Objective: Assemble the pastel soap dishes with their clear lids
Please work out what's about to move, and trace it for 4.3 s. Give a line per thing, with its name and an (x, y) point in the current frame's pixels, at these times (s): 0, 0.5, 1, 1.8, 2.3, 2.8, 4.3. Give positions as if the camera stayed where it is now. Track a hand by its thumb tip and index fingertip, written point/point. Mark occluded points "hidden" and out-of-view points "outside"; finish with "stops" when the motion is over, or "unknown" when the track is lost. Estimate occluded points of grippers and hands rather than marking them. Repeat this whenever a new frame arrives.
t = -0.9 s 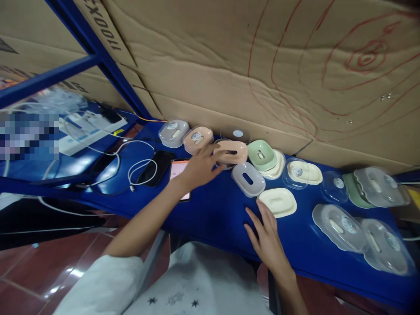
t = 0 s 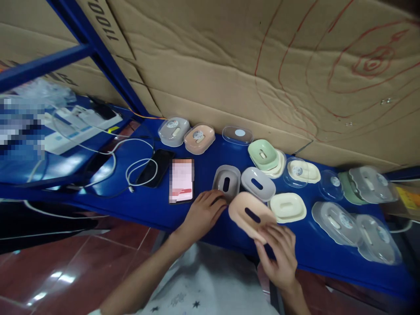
peach slotted soap tray: (253, 216) (254, 217) (254, 218) (254, 218) (254, 218) (254, 218) (239, 194)
grey slotted soap tray: (226, 183) (224, 189) (225, 184) (222, 187) (209, 178) (227, 209) (226, 212)
green slotted soap tray: (263, 154) (263, 154) (263, 153) (282, 154) (283, 164) stops
cream soap dish base: (276, 166) (276, 166) (276, 166) (259, 157) (221, 253) (224, 231) hidden
left hand: (224, 207)/(227, 202) (208, 200)/(205, 185) (217, 198)/(220, 187) (213, 203)/(214, 192) (199, 200)/(198, 186) (209, 221)/(217, 210) (217, 220)/(218, 201)
right hand: (259, 238)/(256, 231) (272, 234)/(266, 220) (270, 177)/(269, 163) (269, 171)/(266, 166) (243, 277)/(237, 267) (252, 228)/(244, 217) (260, 211)/(252, 202)

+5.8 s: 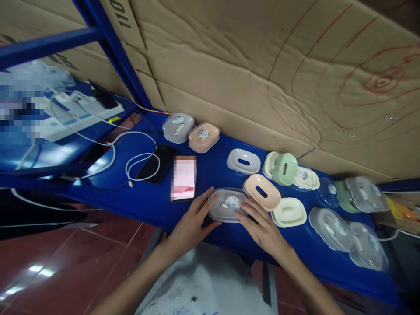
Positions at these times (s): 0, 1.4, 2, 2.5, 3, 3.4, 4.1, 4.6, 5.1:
grey slotted soap tray: (228, 206) (223, 150) stops
lavender-grey slotted soap tray: (243, 162) (238, 201) (223, 191) (228, 186) (229, 186) (226, 189) (231, 201) (224, 200) (228, 200)
green slotted soap tray: (285, 168) (285, 168) (285, 168) (266, 159) (248, 165) stops
cream soap dish base: (306, 179) (306, 179) (306, 179) (306, 179) (302, 176) (313, 173) (232, 202) (225, 201) (230, 201)
clear lid with sticker: (230, 203) (224, 147) stops
left hand: (217, 220)/(219, 194) (232, 209)/(244, 197) (214, 208)/(227, 204) (223, 206)/(232, 198) (224, 206)/(233, 198) (221, 203)/(229, 199) (225, 216)/(233, 211) (221, 218)/(227, 209) (223, 217)/(229, 210)
right hand: (244, 221)/(232, 212) (238, 220)/(233, 215) (275, 201)/(264, 187) (285, 177)/(283, 166) (309, 187)/(309, 175) (314, 183)/(313, 181) (245, 227)/(243, 213) (243, 217)/(230, 210) (242, 218)/(232, 211)

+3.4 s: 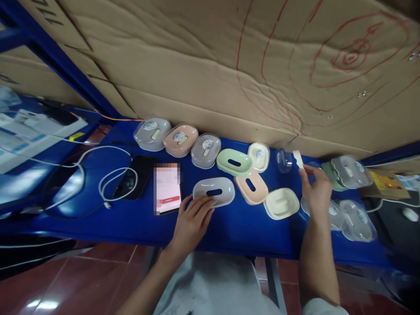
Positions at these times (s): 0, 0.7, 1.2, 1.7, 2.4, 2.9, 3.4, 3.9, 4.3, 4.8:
lavender-grey slotted soap tray: (214, 192) (220, 204) (213, 204) (217, 204) (216, 198) (214, 201) (212, 203) (213, 204) (212, 203) (224, 176)
green slotted soap tray: (234, 162) (234, 162) (234, 162) (234, 162) (234, 162) (234, 162) (234, 162) (234, 162) (234, 162) (266, 173)
cream soap dish base: (299, 160) (221, 205) (215, 204) (219, 204) hidden hidden hidden hidden hidden hidden
clear lid with sticker: (284, 160) (284, 160) (284, 160) (284, 160) (282, 164) (232, 197) (209, 201) (211, 203) (211, 202) (224, 173)
left hand: (210, 208)/(218, 202) (215, 221)/(223, 215) (212, 223)/(216, 214) (213, 222)/(219, 214) (209, 218)/(217, 208) (215, 223)/(217, 208) (207, 221)/(210, 207) (204, 222)/(207, 207) (204, 218)/(206, 205) (223, 197)/(227, 182)
right hand: (301, 171)/(300, 168) (238, 227)/(233, 214) (235, 218)/(221, 213) (234, 219)/(223, 214) (266, 181)/(263, 172) (263, 196)/(254, 186) (223, 218)/(213, 201) (220, 219)/(210, 206) (226, 209)/(218, 193) (263, 192)/(263, 182)

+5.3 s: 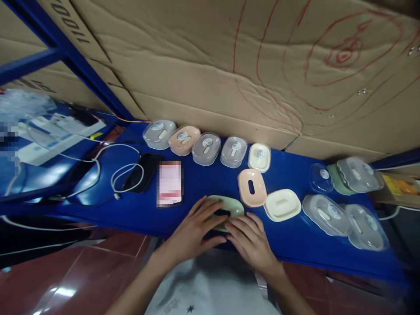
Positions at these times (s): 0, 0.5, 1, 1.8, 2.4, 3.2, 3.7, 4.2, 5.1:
peach slotted soap tray: (252, 187) (246, 193) (241, 193) (237, 200) (228, 200) (217, 201) (221, 199) (221, 199) (297, 167)
green slotted soap tray: (223, 211) (202, 179) (201, 179) (214, 179) (239, 199) (263, 187) stops
cream soap dish base: (282, 205) (285, 205) (252, 208) (235, 201) hidden hidden hidden hidden hidden
clear lid with sticker: (321, 177) (321, 177) (321, 177) (321, 177) (321, 177) (307, 175) (290, 169) (219, 196) (299, 164)
left hand: (223, 234)/(230, 216) (209, 200)/(225, 187) (238, 209)/(241, 206) (206, 195)/(215, 189) (227, 214)/(238, 202) (206, 213)/(214, 209) (208, 210)/(215, 197) (209, 212)/(213, 194) (221, 218)/(228, 210)
right hand: (233, 234)/(227, 225) (265, 216)/(257, 200) (259, 231)/(261, 212) (245, 219)/(249, 199) (252, 215)/(249, 206) (296, 177)/(311, 173) (281, 180)/(293, 165) (226, 216)/(219, 195) (274, 167)/(278, 158)

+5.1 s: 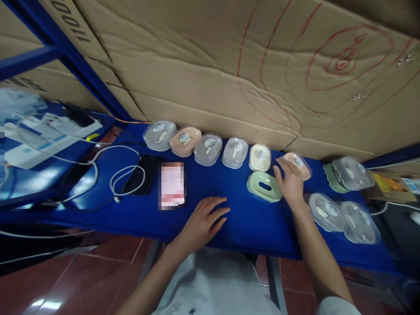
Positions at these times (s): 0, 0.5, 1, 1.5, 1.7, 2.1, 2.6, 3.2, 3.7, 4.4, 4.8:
green slotted soap tray: (264, 186) (260, 206) (228, 197) (226, 190) (225, 192) (242, 183) (224, 194) (233, 204) (234, 203) (236, 202) (237, 203)
cream soap dish base: (260, 157) (263, 161) (265, 160) (255, 169) (243, 180) (246, 194) hidden hidden hidden hidden hidden
clear lid with sticker: (261, 156) (266, 160) (272, 165) (283, 194) (283, 194) (283, 194) (283, 197) (232, 199) (234, 198) (235, 200) (238, 200)
left hand: (225, 218)/(232, 209) (250, 216)/(256, 206) (218, 210)/(223, 203) (220, 206)/(224, 198) (221, 208)/(225, 201) (238, 195)/(242, 190) (222, 210)/(226, 202) (231, 219)/(230, 189) (228, 218)/(227, 186) (230, 218)/(229, 188) (230, 219)/(230, 191)
right hand: (274, 167)/(278, 158) (264, 169)/(272, 157) (269, 178)/(275, 164) (255, 188)/(250, 179) (256, 208)/(245, 200) (254, 206)/(250, 191) (266, 208)/(272, 187) (236, 212)/(233, 193) (230, 218)/(225, 198) (232, 221)/(223, 205) (234, 220)/(226, 204)

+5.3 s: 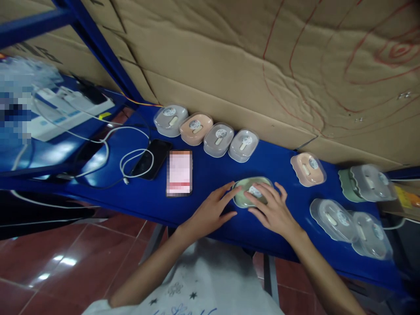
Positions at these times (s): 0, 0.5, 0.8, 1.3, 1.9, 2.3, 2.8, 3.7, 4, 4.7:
green slotted soap tray: (253, 192) (272, 155) stops
clear lid with sticker: (310, 165) (310, 165) (310, 165) (310, 165) (310, 165) (310, 165) (310, 165) (310, 165) (325, 170) (324, 168)
clear lid with sticker: (255, 191) (273, 152) (273, 152) (273, 152) (273, 152) (273, 152) (273, 152) (273, 152) (277, 149) (273, 147)
clear lid with sticker: (336, 217) (336, 217) (322, 212) (292, 178) (305, 168) stops
grey slotted soap tray: (332, 220) (332, 220) (319, 215) (286, 179) (281, 185) (269, 197) (262, 178) (258, 175) stops
cream soap dish base: hidden hidden hidden hidden hidden (272, 213) (252, 203) stops
grey soap tray on cream base: (371, 236) (371, 236) (371, 236) (371, 236) (371, 236) (365, 230) (312, 207) (281, 201) stops
clear lid with sticker: (375, 233) (375, 233) (375, 233) (375, 233) (375, 233) (370, 228) (318, 206) (324, 205) stops
left hand: (234, 213)/(240, 188) (229, 208)/(237, 197) (228, 202)/(236, 192) (241, 190)/(250, 181) (264, 207)/(278, 194) (264, 210)/(269, 202) (254, 194)/(263, 192) (274, 174)/(276, 167) (276, 158)/(273, 146) (273, 170)/(279, 162)
right hand: (252, 208)/(245, 194) (300, 191)/(300, 170) (313, 222)/(328, 206) (293, 181)/(293, 168) (281, 207)/(276, 197) (339, 226)/(364, 215) (314, 216)/(321, 205) (311, 185)/(312, 173) (319, 170)/(322, 159) (307, 173)/(306, 168)

